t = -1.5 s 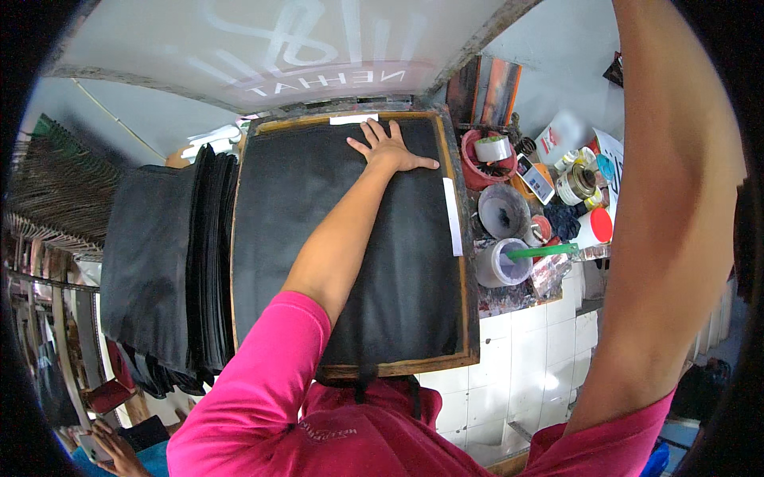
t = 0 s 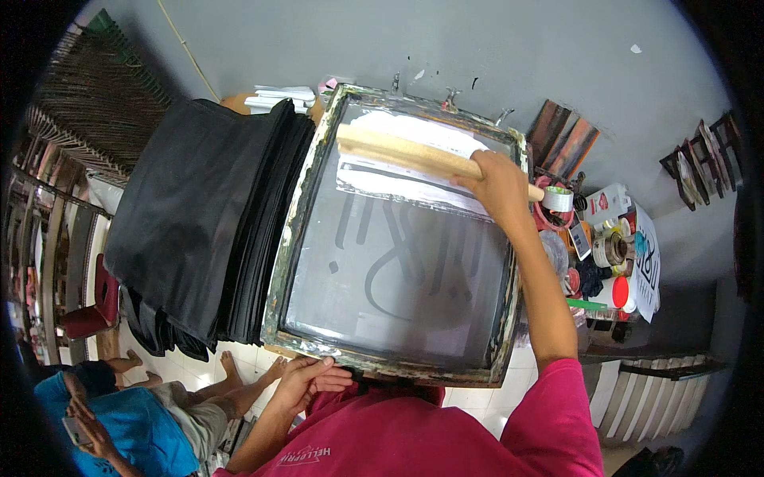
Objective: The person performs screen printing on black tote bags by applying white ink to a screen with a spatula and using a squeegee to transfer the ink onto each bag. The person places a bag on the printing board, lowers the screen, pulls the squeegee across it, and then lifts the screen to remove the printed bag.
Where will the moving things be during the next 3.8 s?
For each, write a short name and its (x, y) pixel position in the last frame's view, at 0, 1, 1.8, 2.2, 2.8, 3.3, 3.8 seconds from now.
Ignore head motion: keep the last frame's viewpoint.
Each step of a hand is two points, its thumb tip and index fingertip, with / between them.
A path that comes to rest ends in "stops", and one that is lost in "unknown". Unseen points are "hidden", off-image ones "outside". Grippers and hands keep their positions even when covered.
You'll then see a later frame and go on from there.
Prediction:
screen printing frame: (400, 238) (403, 234) (403, 234) (403, 234) (406, 236) (412, 228) (485, 57)
wooden squeegee: (432, 161) (433, 115) (432, 174) (428, 183) (434, 114) (438, 110) hidden
left hand: (328, 357)/(338, 366) (366, 112)/(361, 88) (362, 165)/(357, 152) (350, 179)/(340, 138) (305, 365)/(273, 295) (291, 373)/(196, 326) (290, 147)/(233, 110)
right hand: (456, 182)/(476, 165) (456, 132)/(472, 116) (454, 190)/(483, 182) (457, 195)/(483, 189) (458, 128)/(479, 108) (557, 179)/(580, 132) unknown

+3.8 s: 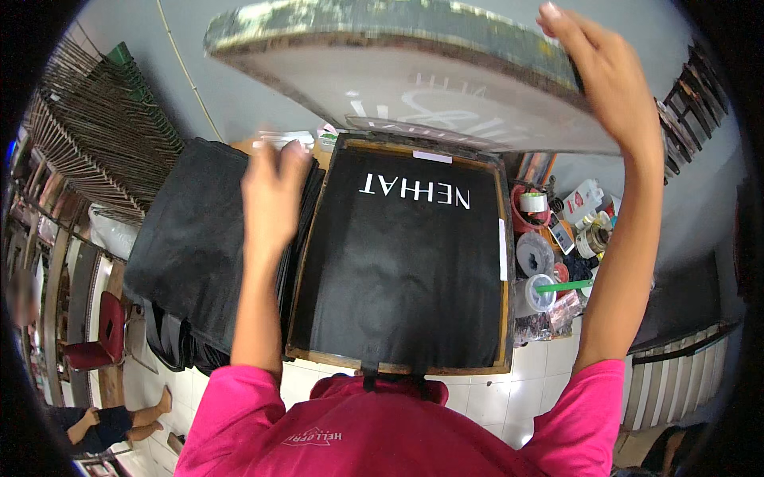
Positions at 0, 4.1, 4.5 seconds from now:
black tote bag: (193, 233) hidden (423, 259)

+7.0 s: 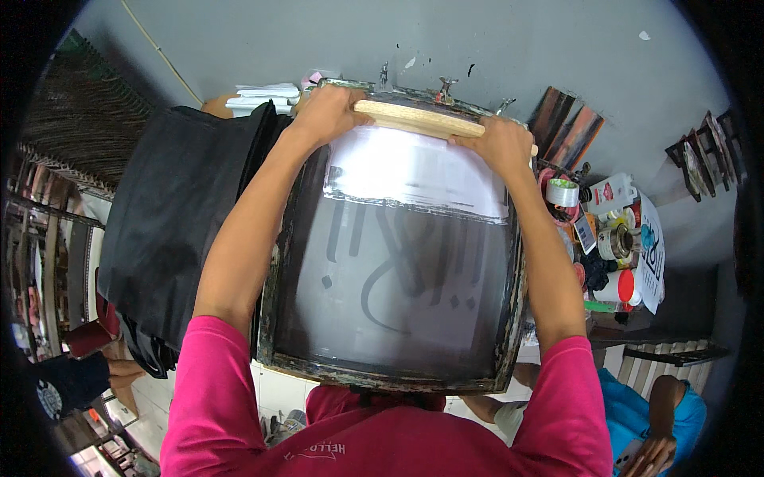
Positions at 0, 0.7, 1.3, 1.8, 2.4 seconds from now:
screen printing frame: (400, 241) (400, 241) (402, 241) (402, 243) (565, 233)
wooden squeegee: (434, 123) (427, 199) (427, 124) (429, 108) hidden
left hand: (368, 122)/(358, 106) (350, 198)/(343, 179) (309, 374)/(261, 302) (308, 370)/(256, 336) (57, 160)/(41, 134)
right hand: (451, 145)/(485, 133) (457, 210)/(479, 199) (452, 145)/(481, 132) (460, 110)/(485, 82) unknown

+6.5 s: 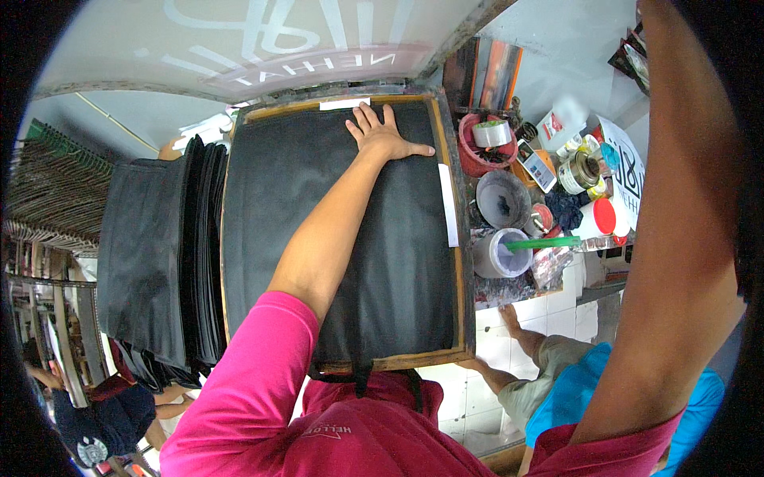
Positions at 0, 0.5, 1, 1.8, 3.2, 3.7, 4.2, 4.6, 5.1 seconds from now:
screen printing frame: hidden (279, 36) (334, 222) (333, 222) (319, 220) (319, 220) (326, 224) (333, 224) (260, 238)
wooden squeegee: hidden hidden (315, 94) (314, 161) (322, 126) (323, 171) (319, 107) (324, 90) (163, 155)
black tote bag: (346, 235) (327, 255) stops
left hand: (433, 155)/(383, 106) (272, 101)/(292, 74) (275, 368)/(292, 368) (278, 356)/(296, 368) (265, 144)/(260, 136) (260, 196)/(252, 172) (277, 370)/(222, 309) (281, 364)/(227, 328) (198, 366)/(88, 334)

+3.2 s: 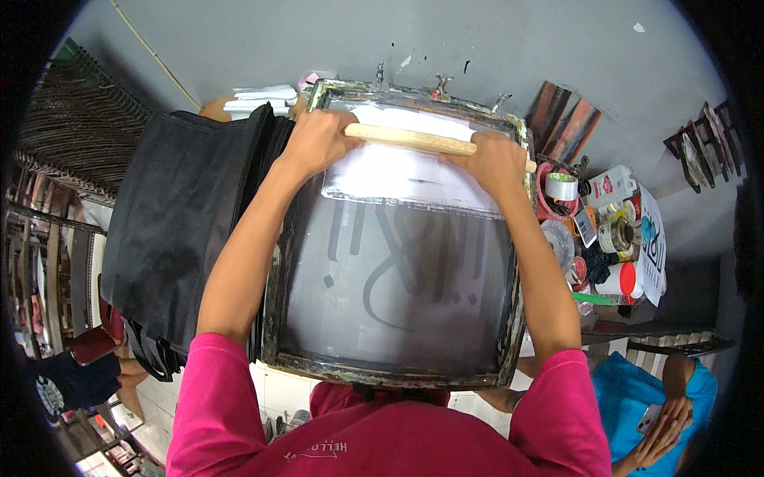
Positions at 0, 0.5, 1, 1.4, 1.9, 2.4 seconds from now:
screen printing frame: (401, 236) (401, 236) (402, 240) (401, 238) (423, 284) (504, 65)
wooden squeegee: (427, 142) (425, 192) (427, 119) (426, 100) (492, 220) hidden
black tote bag: (461, 301) (461, 301) (461, 301) (461, 301) (461, 301) (415, 267)
left hand: (361, 142)/(354, 129) (348, 199)/(344, 169) (327, 383)/(278, 313) (320, 372)/(274, 331) (290, 403)/(125, 362) (313, 235)/(277, 217)
right hand: (445, 161)/(477, 149) (450, 203)/(472, 193) (450, 139)/(477, 126) (446, 114)/(466, 88) (602, 351)/(634, 270) unknown

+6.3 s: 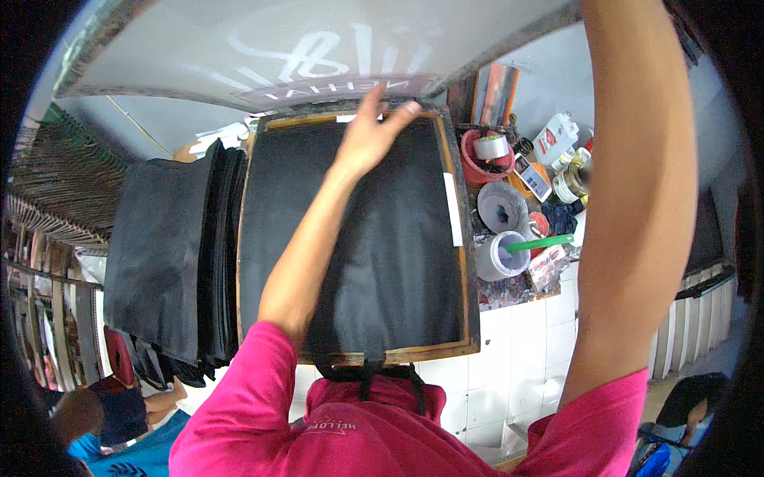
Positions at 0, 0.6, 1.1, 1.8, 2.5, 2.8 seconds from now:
screen printing frame: (316, 36) (346, 225) (343, 232) (338, 225) stops
wooden squeegee: hidden (341, 105) (340, 129) (339, 123) (346, 118) (340, 140)
left hand: (413, 112)/(375, 84) (295, 360)/(307, 363) (299, 354)/(313, 363) (248, 317)/(263, 340) (289, 131)/(281, 123) (282, 152)/(275, 146)
right hand: outside (362, 97)/(373, 66) (359, 140)/(367, 119) (353, 135)/(365, 112) (365, 130)/(392, 114) (362, 152)/(389, 134)

